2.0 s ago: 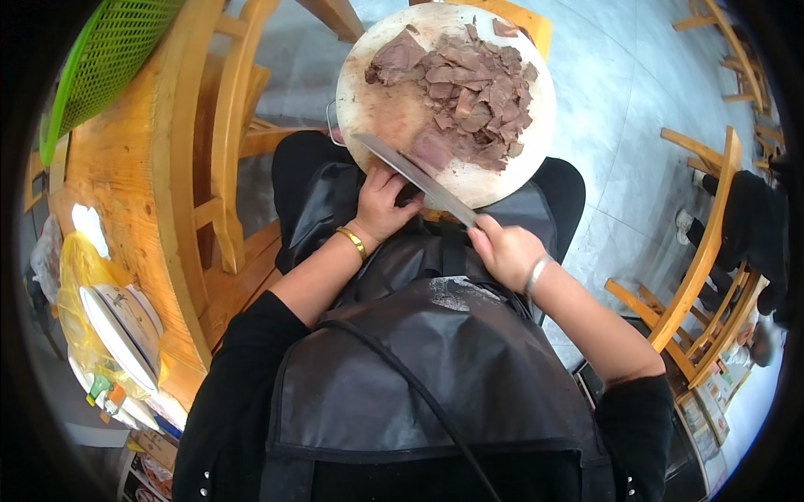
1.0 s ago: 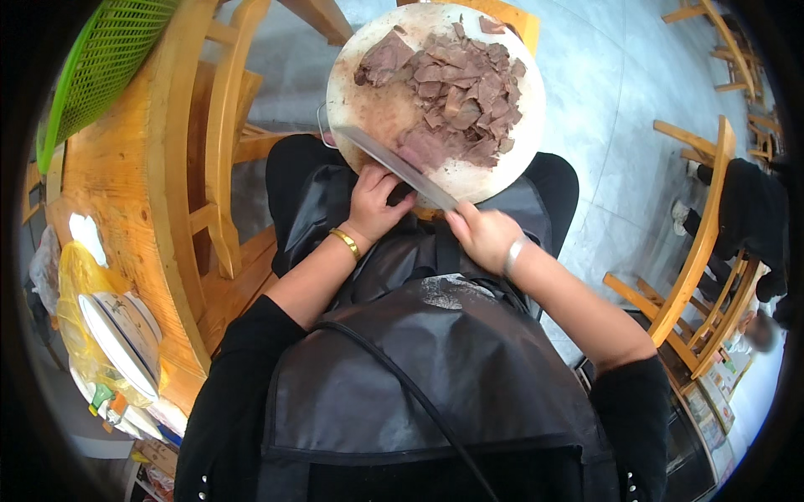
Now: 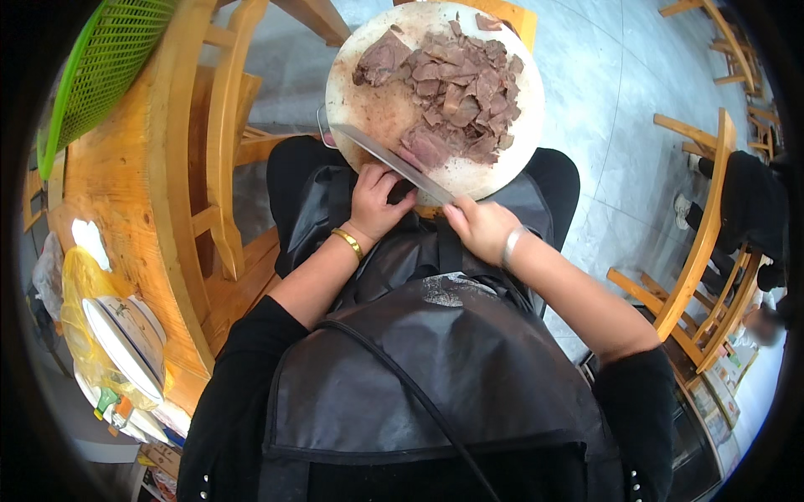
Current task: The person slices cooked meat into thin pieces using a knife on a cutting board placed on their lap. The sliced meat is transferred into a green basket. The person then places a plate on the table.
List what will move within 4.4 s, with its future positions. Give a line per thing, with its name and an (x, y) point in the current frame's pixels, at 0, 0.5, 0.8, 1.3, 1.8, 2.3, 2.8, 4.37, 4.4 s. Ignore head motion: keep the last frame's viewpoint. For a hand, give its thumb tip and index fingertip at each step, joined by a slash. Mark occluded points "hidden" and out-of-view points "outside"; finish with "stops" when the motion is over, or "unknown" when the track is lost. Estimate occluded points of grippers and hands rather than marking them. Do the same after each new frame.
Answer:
steel kitchen cleaver: (402, 168) (407, 175) (430, 193) (382, 124) (436, 200) (411, 179) (396, 168) (378, 156) (371, 152)
right hand: (445, 210)/(458, 210) (466, 224)/(468, 218) (483, 242)/(493, 242) (428, 170)/(435, 176) (495, 252)/(504, 254) (458, 222)/(471, 225) (453, 211)/(456, 208) (428, 198)/(443, 201) (417, 187)/(433, 190)

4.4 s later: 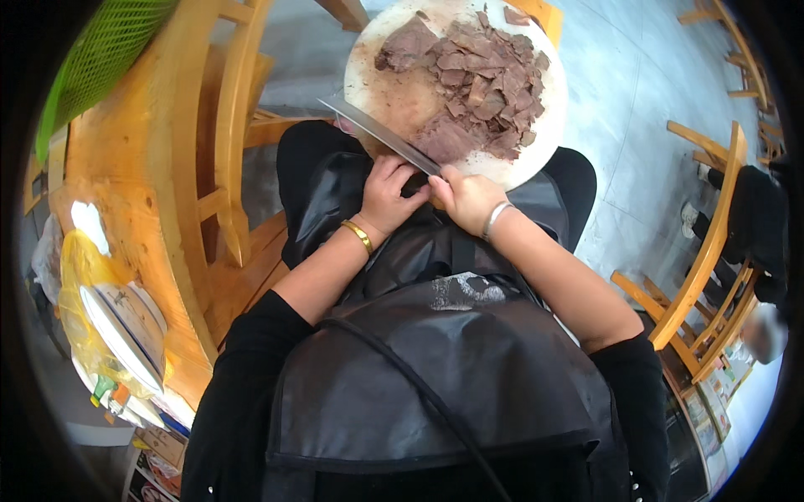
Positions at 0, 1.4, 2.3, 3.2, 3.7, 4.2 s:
steel kitchen cleaver: (387, 139) (433, 182) (418, 159) (412, 156) (413, 165) (418, 172)
right hand: (434, 178)/(448, 181) (490, 235)/(495, 233) (464, 201)/(473, 209) (460, 198)/(472, 204) (455, 210)/(471, 211) (475, 225)/(482, 221)

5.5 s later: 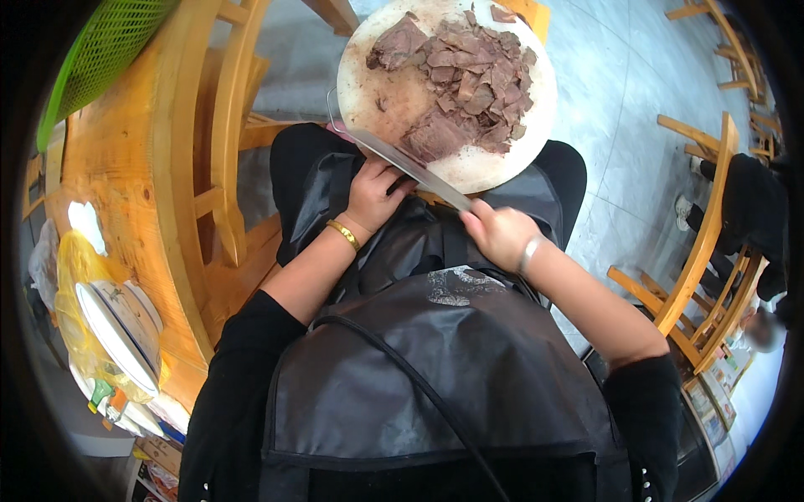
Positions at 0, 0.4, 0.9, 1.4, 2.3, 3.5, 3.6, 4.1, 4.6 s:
steel kitchen cleaver: (417, 173) (393, 127) (415, 167) (411, 171) (399, 157) (430, 186) (418, 178) (412, 119) (515, 152)
small dark chunk of cooked meat: (401, 182) (414, 165) (401, 181) (398, 180) (402, 176) (395, 181) (395, 182) (406, 173) (406, 170)
handful of thin meat slices: (436, 136) (436, 136) (436, 136) (436, 136) (436, 136) (436, 136) (436, 136) (436, 136) (456, 135)
left hand: (409, 182)/(408, 168) (413, 179)/(412, 165) (409, 184)/(408, 170) (409, 178)/(407, 165) (410, 178)/(406, 165) (405, 181)/(406, 165) (404, 180)/(404, 164) (410, 177)/(407, 166) (434, 157)/(439, 147)
right hand: (463, 218)/(478, 221) (444, 172)/(448, 182) (460, 209)/(474, 216) (466, 216)/(479, 221) (452, 197)/(465, 205) (481, 234)/(496, 240) (466, 222)/(482, 226) (464, 174)/(462, 185) (530, 228)/(515, 235)

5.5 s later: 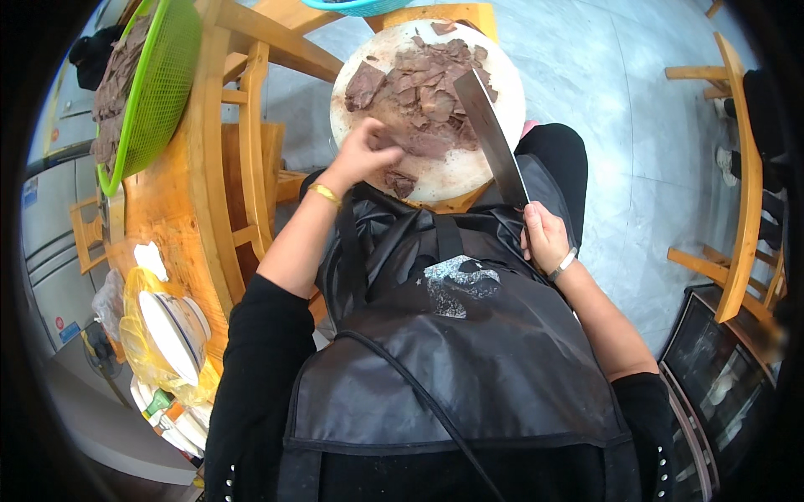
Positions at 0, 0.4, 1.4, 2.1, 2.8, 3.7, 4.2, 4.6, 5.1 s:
steel kitchen cleaver: (492, 142) (492, 143) (500, 144) (424, 157) (430, 155) (424, 156) stops
small dark chunk of cooked meat: (401, 183) (401, 183) (401, 183) (400, 185) (416, 165) (417, 163) (416, 168) (412, 174) (406, 176)
handful of thin meat slices: (417, 138) (425, 142) (117, 78) hidden hidden hidden hidden hidden hidden
tiny meat scrap: (368, 137) (368, 137) (368, 137) (368, 137) (340, 134) hidden hidden hidden hidden
left hand: (401, 152)/(390, 133) (419, 166)/(423, 141) (117, 53)/(98, 48) (403, 208)/(390, 188) (342, 143)/(336, 136) (417, 180)/(414, 168) (402, 189)/(398, 182) (401, 193)/(403, 184) (406, 187)/(398, 167)
right hand: (527, 207)/(517, 219) (525, 208)/(515, 221) (531, 199)/(519, 210) (474, 200)/(483, 204) (476, 192)/(485, 192) (471, 196)/(476, 188) (471, 190)/(476, 181) (473, 194)/(478, 186) (470, 195)/(474, 192)

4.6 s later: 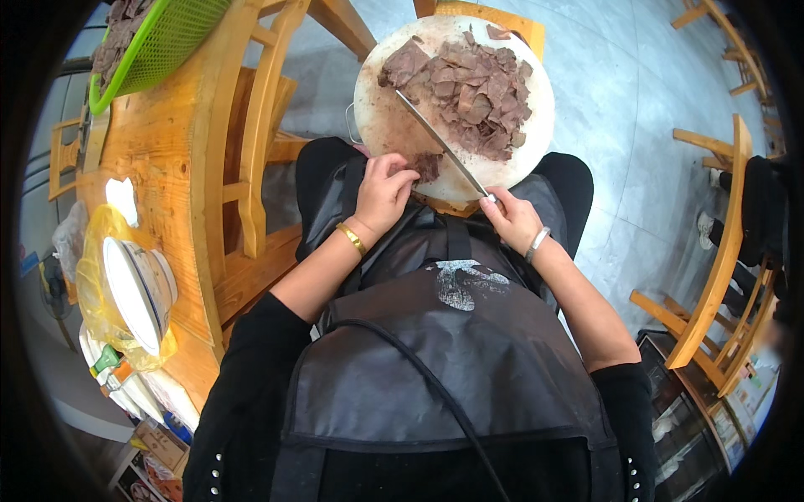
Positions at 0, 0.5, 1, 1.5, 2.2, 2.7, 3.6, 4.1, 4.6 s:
steel kitchen cleaver: (446, 149) (445, 148) (449, 131) (433, 147) (444, 176) (419, 150) (445, 172) (427, 137) (437, 166)
left hand: (409, 183)/(414, 175) (415, 179)/(412, 157) (422, 172)/(419, 159) (430, 177)/(433, 166) (431, 183)/(430, 167) (438, 181)/(437, 165) stops
right hand: (482, 203)/(486, 195) (481, 203)/(482, 200) (493, 180)/(498, 175) (473, 199)/(476, 186) (488, 233)/(494, 224) (457, 193)/(471, 195) (492, 220)/(503, 225) (472, 182)/(479, 192) (475, 210)/(489, 218)

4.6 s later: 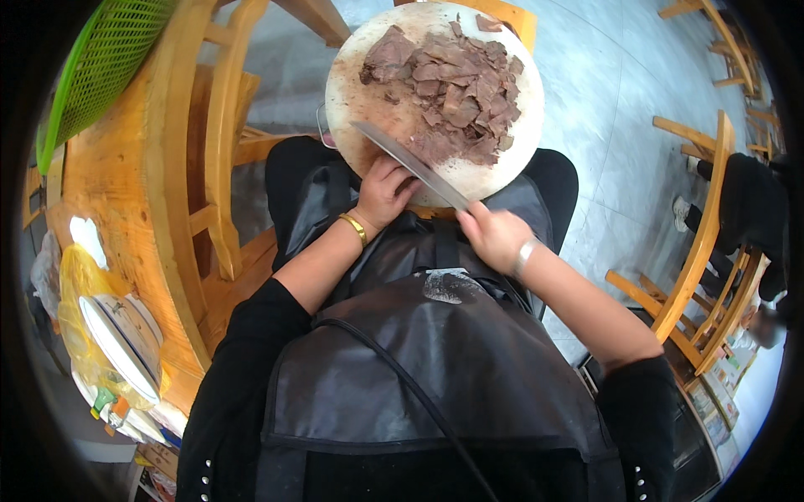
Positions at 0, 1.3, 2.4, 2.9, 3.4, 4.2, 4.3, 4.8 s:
steel kitchen cleaver: (418, 168) (412, 155) (439, 193) (404, 136) (426, 179) (429, 182) (399, 157) (433, 184)
small dark chunk of cooked meat: (410, 181) (418, 167) (408, 176) (418, 161) (412, 176) (412, 172) (412, 176) (414, 167)
right hand: (460, 217)/(473, 221) (460, 202)/(466, 201) (487, 249)/(499, 248) (450, 184)/(458, 194) (468, 224)/(479, 227) (471, 228)/(484, 234) (443, 198)/(454, 203) (488, 238)/(494, 238)

